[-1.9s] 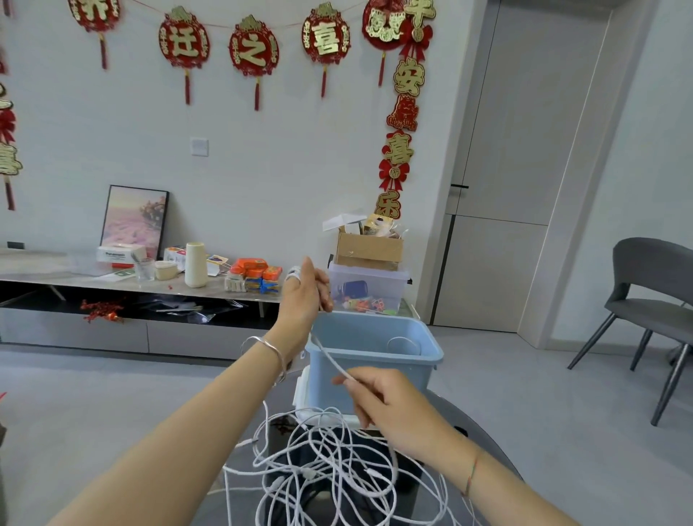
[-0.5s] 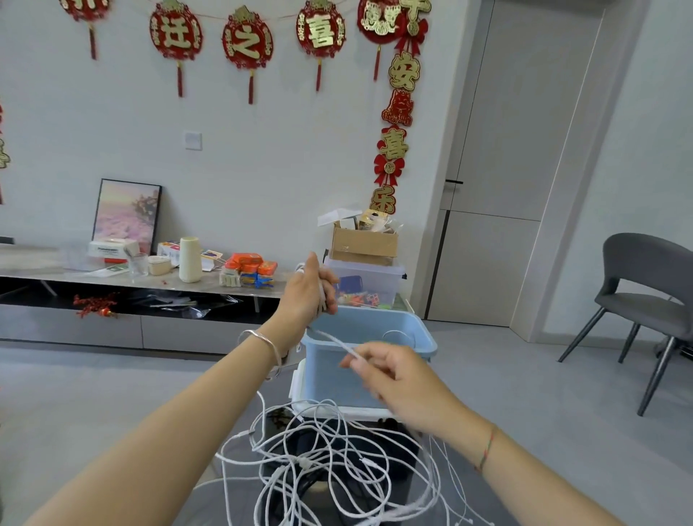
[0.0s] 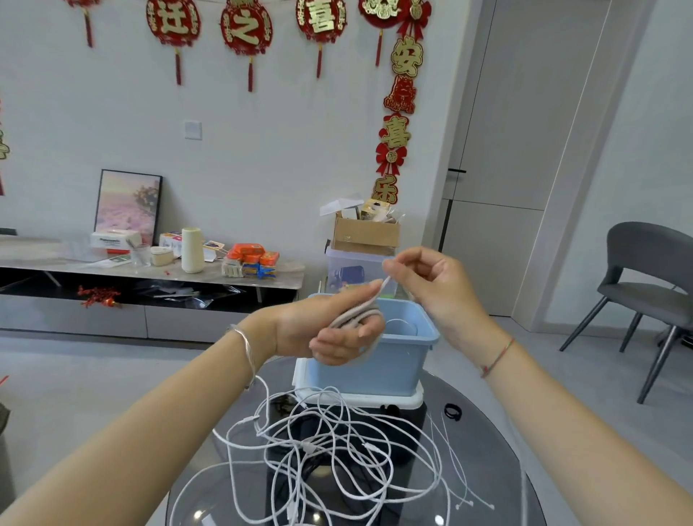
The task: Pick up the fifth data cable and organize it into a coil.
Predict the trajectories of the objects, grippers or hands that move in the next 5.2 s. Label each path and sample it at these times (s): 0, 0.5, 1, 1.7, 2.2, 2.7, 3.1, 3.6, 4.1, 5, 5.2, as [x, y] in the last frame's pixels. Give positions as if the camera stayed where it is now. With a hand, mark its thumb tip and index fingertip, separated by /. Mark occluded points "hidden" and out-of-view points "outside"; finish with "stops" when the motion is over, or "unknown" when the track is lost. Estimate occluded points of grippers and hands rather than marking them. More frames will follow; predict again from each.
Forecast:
thick white data cable: [357, 314] [331, 251] [326, 257] [363, 296] [326, 283] [364, 333] [381, 340] [408, 380] [448, 406] [429, 426] [424, 425]
left hand: [380, 282]/[366, 333] [324, 205]/[333, 225] [340, 229]/[351, 267] [381, 249]/[370, 288] [306, 232]/[345, 258] [384, 285]/[385, 349] [401, 290]/[392, 354] [437, 333]/[418, 366] [447, 365]/[458, 392] [433, 395]/[426, 413] [428, 395]/[422, 414]
right hand: [385, 265]/[393, 267] [362, 291]/[342, 299] [347, 292]/[344, 300] [390, 260]/[376, 263] [349, 348]/[334, 356] [375, 306]/[387, 307] [393, 303]/[395, 318] [425, 334]/[418, 335] [470, 374]/[471, 375] [462, 424]/[454, 406] [462, 424]/[459, 418]

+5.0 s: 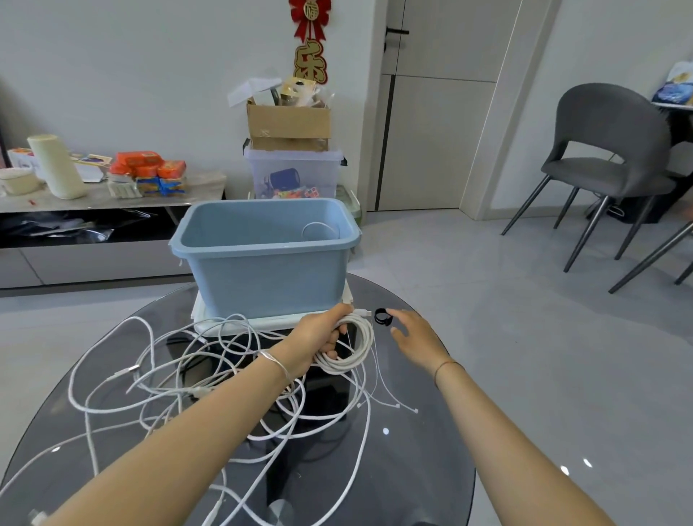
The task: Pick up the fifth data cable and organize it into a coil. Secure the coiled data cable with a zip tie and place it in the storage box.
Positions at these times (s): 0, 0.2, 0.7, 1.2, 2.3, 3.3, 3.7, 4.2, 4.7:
thick white data cable: [346, 343] [341, 343] [294, 352] [226, 395] [230, 416] [203, 420] [216, 422] [224, 426] [215, 419]
black cable strap: [382, 317] [389, 323] [349, 289] [245, 332] [205, 374] [122, 414] [162, 404] [178, 409] [168, 409]
left hand: [352, 307]/[341, 330] [346, 308]/[337, 331] [300, 308]/[303, 340] [223, 349]/[244, 372] [216, 359]/[213, 413] [199, 359]/[192, 394] [210, 358]/[226, 376] [225, 375]/[224, 394] [221, 371]/[213, 389]
right hand: [393, 328]/[386, 310] [393, 328]/[390, 322] [354, 288]/[353, 289] [271, 314]/[274, 313] [241, 348]/[242, 340] [177, 410]/[189, 398] [209, 379]/[201, 364] [223, 372]/[204, 359] [219, 363]/[210, 362]

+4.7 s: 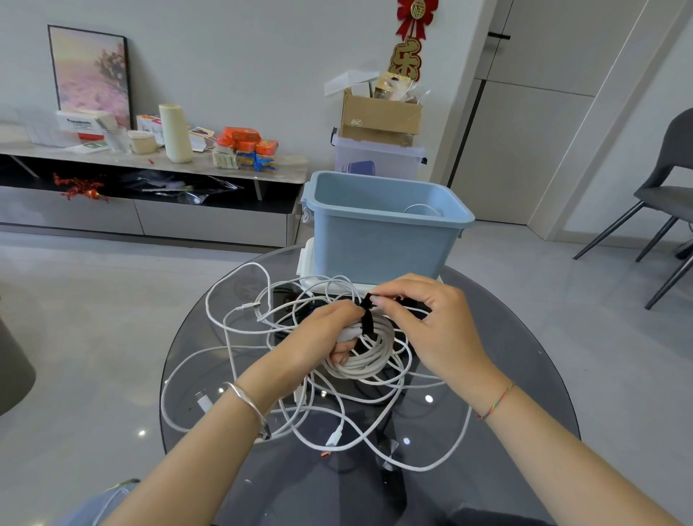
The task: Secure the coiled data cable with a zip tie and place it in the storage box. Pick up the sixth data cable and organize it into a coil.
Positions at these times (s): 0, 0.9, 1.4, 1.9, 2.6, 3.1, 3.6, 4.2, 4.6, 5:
thick white data cable: [362, 347] [355, 337] [368, 354] [373, 349] [371, 166] [340, 222] hidden hidden hidden hidden
black cable strap: [367, 314] [357, 300] [371, 316] [383, 316] [393, 157] [349, 215] hidden hidden hidden hidden
white USB data cable: hidden hidden hidden hidden hidden hidden hidden [388, 342] [381, 307] [401, 126]
left hand: [363, 310]/[358, 322] [349, 286]/[357, 297] [363, 303]/[361, 315] [370, 294]/[375, 319] [322, 156]/[317, 157] [321, 189]/[316, 176] [334, 212]/[313, 189] [370, 330]/[371, 317] [374, 268]/[377, 256] [390, 23]/[395, 52]
right hand: [375, 298]/[367, 295] [373, 315]/[362, 308] [373, 321]/[384, 319] [386, 323]/[379, 308] [391, 163]/[398, 158] [344, 221]/[350, 214] [367, 202]/[368, 192] [402, 344]/[420, 352] [392, 301]/[398, 303] [419, 52]/[409, 61]

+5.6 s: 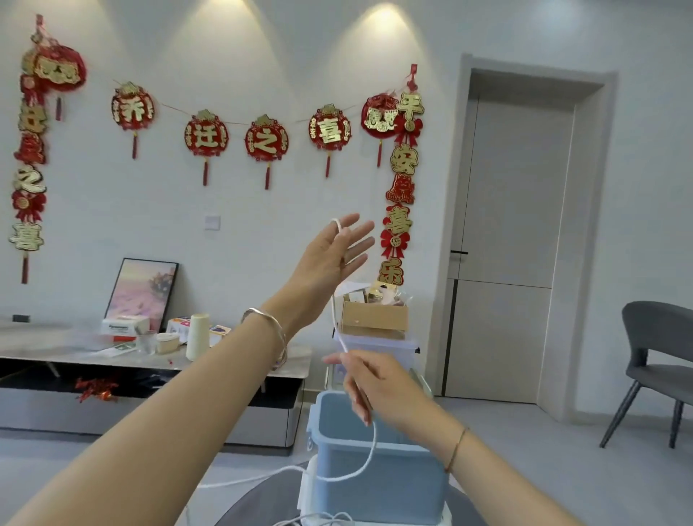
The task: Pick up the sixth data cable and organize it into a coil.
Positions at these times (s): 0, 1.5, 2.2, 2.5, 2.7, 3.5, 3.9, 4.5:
white USB data cable: [342, 342] [359, 337] [385, 329] [349, 309] [344, 315] [363, 301] [335, 330] [390, 349]
left hand: [349, 226]/[360, 215] [353, 286]/[374, 296] [374, 279]/[391, 289] [342, 254]/[374, 260] [351, 280]/[371, 305] [354, 252]/[363, 269] [339, 288]/[347, 323] [390, 305]/[380, 342]
right hand: [342, 353]/[323, 367] [375, 338]/[373, 364] [392, 300]/[375, 323] [353, 377]/[333, 367] [352, 369]/[350, 385] [377, 333]/[354, 351] [366, 362]/[366, 375] [410, 322]/[398, 329]

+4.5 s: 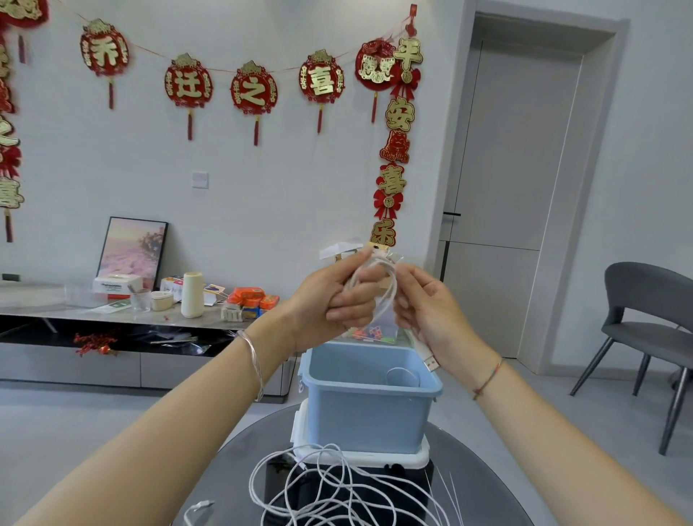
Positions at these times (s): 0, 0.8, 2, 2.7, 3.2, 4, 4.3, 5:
white USB data cable: [372, 291] [363, 292] [369, 311] [360, 336] [360, 340] [399, 357] [413, 359] [458, 444]
left hand: [373, 248]/[362, 281] [368, 264]/[381, 294] [388, 313]/[375, 343] [359, 313]/[380, 334] [369, 314]/[382, 351] [399, 309]/[398, 331] [397, 320]/[403, 341] [455, 400]/[449, 413]
right hand: [393, 267]/[382, 273] [356, 328]/[364, 330] [351, 341]/[364, 296] [360, 332]/[371, 327] [366, 319]/[376, 327] [413, 304]/[408, 333] [429, 322]/[420, 345] [467, 404]/[473, 424]

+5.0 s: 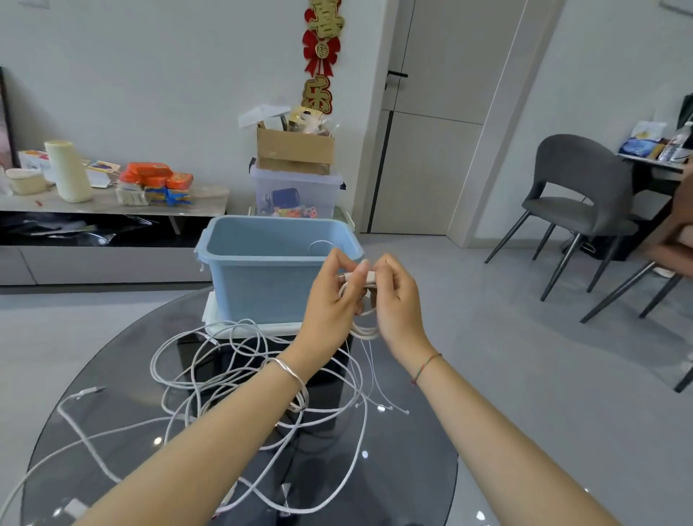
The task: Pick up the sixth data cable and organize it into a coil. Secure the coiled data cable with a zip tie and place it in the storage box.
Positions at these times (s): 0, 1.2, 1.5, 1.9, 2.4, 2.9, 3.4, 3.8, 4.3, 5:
white USB data cable: [364, 307] [349, 354] [339, 354] [326, 353] [321, 354] [293, 360] [312, 396] [306, 396] [296, 406] [294, 406]
white zip tie: [378, 386] [379, 362] [380, 366] [376, 365] [390, 334] [347, 360] [361, 326] [329, 331] [315, 348] [308, 336]
left hand: [364, 262]/[357, 276] [341, 314]/[331, 329] [329, 313]/[320, 328] [315, 310]/[305, 326] [308, 311]/[298, 326] [286, 308]/[274, 326] [314, 342]/[299, 353] [310, 341]/[296, 353] [307, 357]/[297, 369] [305, 350]/[287, 366]
right hand: [378, 266]/[382, 286] [399, 385]/[402, 387] [407, 391]/[408, 390] [407, 383]/[406, 384] [401, 325]/[407, 333] [349, 322]/[339, 318] [383, 302]/[375, 299] [327, 331]/[317, 326] [317, 337]/[303, 337] [311, 338]/[322, 315]

